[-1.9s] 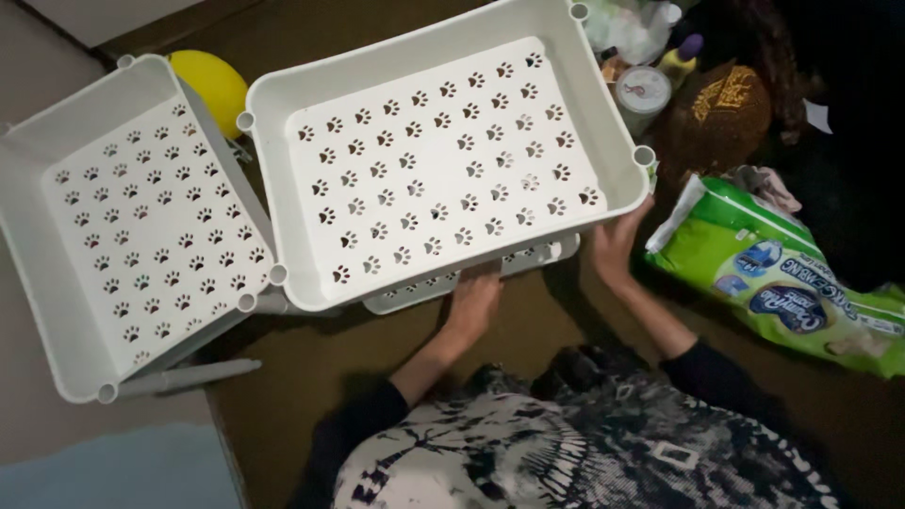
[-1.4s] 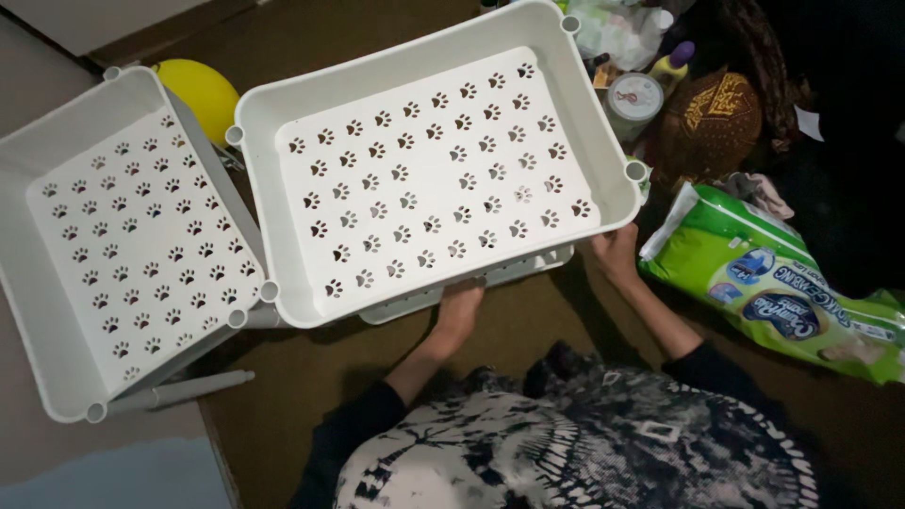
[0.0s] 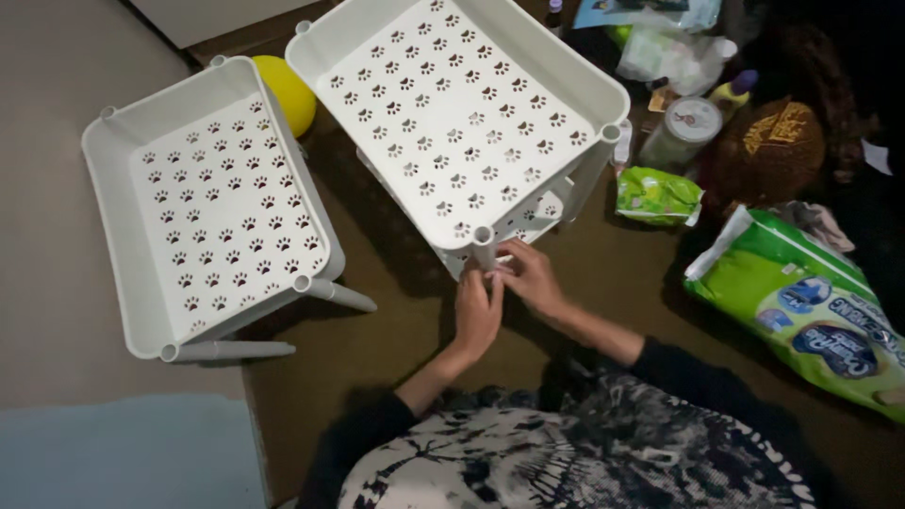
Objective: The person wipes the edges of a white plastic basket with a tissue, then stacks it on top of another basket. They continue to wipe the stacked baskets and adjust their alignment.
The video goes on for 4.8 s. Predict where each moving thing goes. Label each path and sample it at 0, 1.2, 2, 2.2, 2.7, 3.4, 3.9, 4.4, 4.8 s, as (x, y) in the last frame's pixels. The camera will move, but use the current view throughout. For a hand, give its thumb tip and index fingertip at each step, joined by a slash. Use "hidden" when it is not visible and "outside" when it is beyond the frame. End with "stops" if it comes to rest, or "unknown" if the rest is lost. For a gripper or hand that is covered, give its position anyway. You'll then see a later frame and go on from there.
white tiered paw-print basket rack: (455, 120) (465, 101) (463, 91) (462, 88) (469, 114) (477, 113) (470, 103) (463, 105) (464, 106)
left hand: (499, 277)/(482, 259) (439, 254)/(431, 253) (425, 253)/(385, 243) (467, 262)/(444, 245) (496, 267)/(478, 243) (432, 259)/(425, 234) (361, 243)/(345, 219) (352, 241)/(344, 225) (354, 244)/(337, 222)
right hand: (492, 270)/(493, 246) (549, 229)/(554, 197) (526, 239)/(529, 216) (516, 244)/(521, 226) (502, 282)/(499, 269) (552, 208)/(540, 186) (521, 246)/(509, 213) (590, 179)/(615, 158) (607, 163)/(618, 132)

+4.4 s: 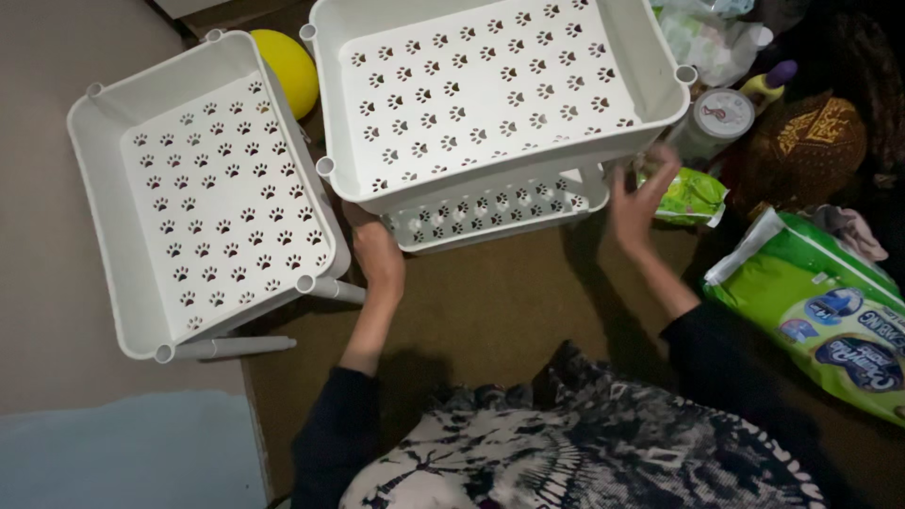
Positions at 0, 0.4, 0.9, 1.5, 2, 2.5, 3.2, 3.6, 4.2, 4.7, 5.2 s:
white tiered paw-print basket rack: (492, 92) (493, 94) (495, 91) (492, 93) (486, 101) (506, 94) (510, 90) (517, 83) stops
left hand: (373, 226)/(366, 210) (376, 230)/(360, 207) (377, 228)/(360, 207) (393, 235)/(369, 204) (478, 262)/(460, 256) (531, 277)/(524, 255) (599, 230)/(596, 187) (742, 195)/(769, 136) (880, 116)/outside (867, 95)/outside (737, 78)/(751, 12)
right hand: (620, 173)/(648, 153) (639, 157)/(652, 126) (638, 157)/(653, 126) (611, 167)/(646, 131) (575, 146)/(577, 118) (558, 205)/(594, 147) (673, 191)/(687, 160) (826, 152)/(869, 122) outside outside unknown

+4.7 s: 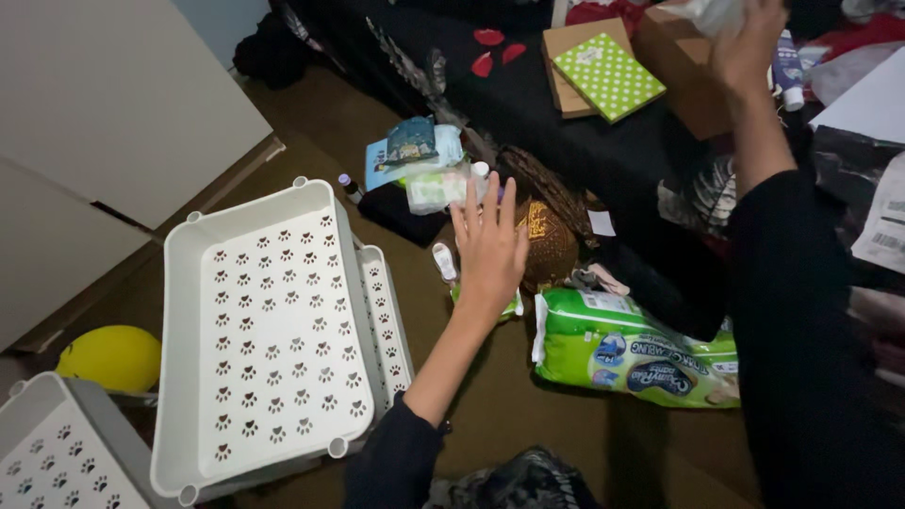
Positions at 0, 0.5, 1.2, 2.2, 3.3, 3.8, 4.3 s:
white tiered paw-print basket rack: (269, 339) (269, 339) (267, 328) (256, 335) (280, 301) (250, 318) (233, 346)
white tissue: (714, 14) (558, 115) (370, 237) (389, 291) (410, 173) (415, 241) (425, 281)
left hand: (522, 228)/(507, 182) (431, 254)/(406, 215) (359, 290)/(346, 265) (366, 301)/(340, 276) (347, 361)/(354, 296) (286, 384)/(313, 329) (372, 341)/(365, 312)

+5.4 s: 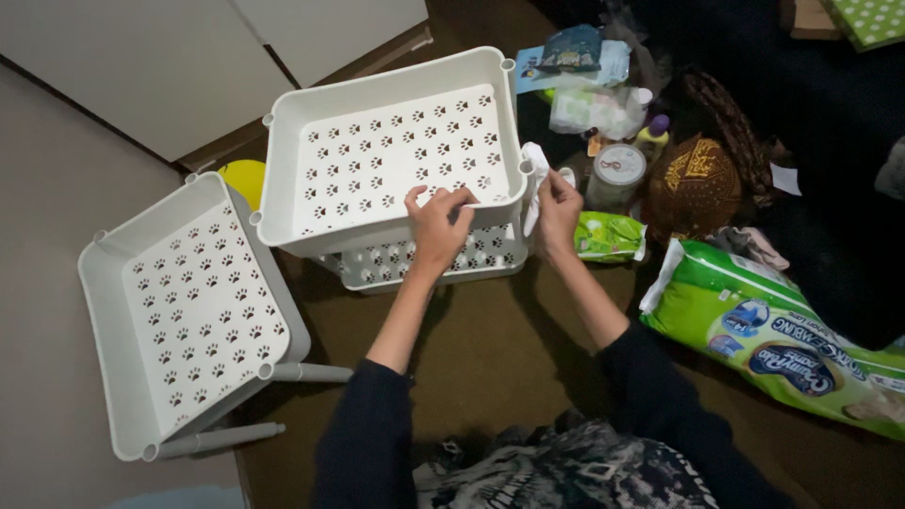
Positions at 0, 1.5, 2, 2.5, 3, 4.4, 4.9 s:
white tissue: (534, 177) (500, 194) (519, 162) (513, 171) (485, 223) (541, 169) (525, 204)
left hand: (470, 206)/(474, 206) (486, 217)/(478, 193) (476, 222)/(474, 191) (478, 224)/(476, 189) (478, 221)/(475, 190) (482, 227)/(467, 210) (447, 229)/(435, 226)
right hand: (541, 177)/(537, 167) (495, 200)/(495, 196) (508, 173)/(513, 164) (513, 183)/(521, 171) (484, 239)/(482, 235) (517, 182)/(541, 162) (499, 213)/(521, 200)

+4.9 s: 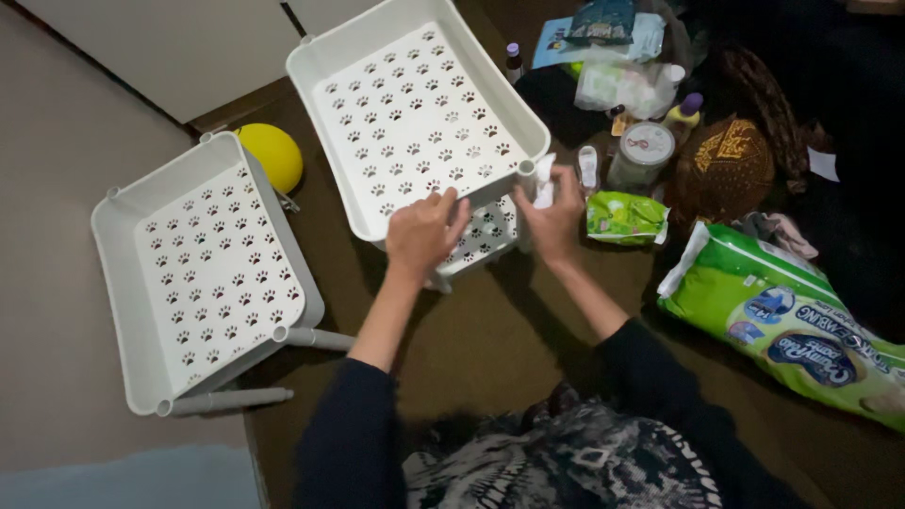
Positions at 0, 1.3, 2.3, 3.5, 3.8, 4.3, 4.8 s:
white tiered paw-print basket rack: (416, 124) (404, 127) (408, 126) (413, 132) (415, 138) (422, 140) (437, 137)
white tissue: (544, 180) (510, 204) (497, 177) (493, 178) (518, 115) (553, 70) (579, 63)
left hand: (464, 201)/(452, 198) (491, 189)/(488, 215) (486, 209)/(482, 188) (493, 204)/(473, 201) (481, 222)/(466, 213) (460, 238)/(457, 215) (432, 231)/(430, 215)
right hand: (517, 188)/(540, 175) (503, 219)/(507, 211) (495, 187)/(500, 185) (493, 191)/(496, 186) (512, 127)/(519, 130) (554, 67)/(557, 63) (576, 74)/(578, 74)

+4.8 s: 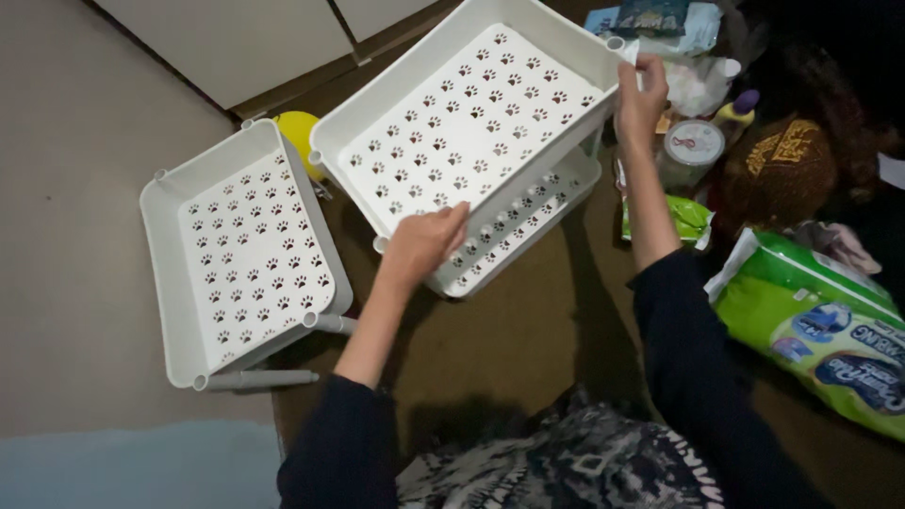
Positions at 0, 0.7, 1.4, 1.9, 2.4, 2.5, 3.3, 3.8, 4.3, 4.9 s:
white tiered paw-print basket rack: (474, 130) (457, 125) (444, 134) (448, 127) (446, 128) (447, 117) (435, 114) (434, 114) (433, 119) (447, 126)
white tissue: (629, 57) (613, 155) (586, 200) (603, 172) (556, 197) (534, 217) (536, 163) (550, 156) (508, 215) (579, 230)
left hand: (464, 227)/(462, 210) (442, 220)/(451, 168) (533, 203)/(518, 193) (513, 201)/(513, 196) (470, 198)/(465, 194) (448, 201)/(437, 175) (425, 202)/(361, 164) (422, 196)/(362, 164) (420, 196)/(360, 163) (534, 202)/(536, 160)
right hand: (625, 68)/(627, 67) (596, 149)/(614, 154) (585, 211)/(585, 202) (615, 172)/(605, 161) (556, 219)/(553, 206) (535, 233)/(533, 218) (539, 174)/(535, 164) (546, 168)/(550, 153) (513, 233)/(505, 223) (589, 230)/(589, 213)

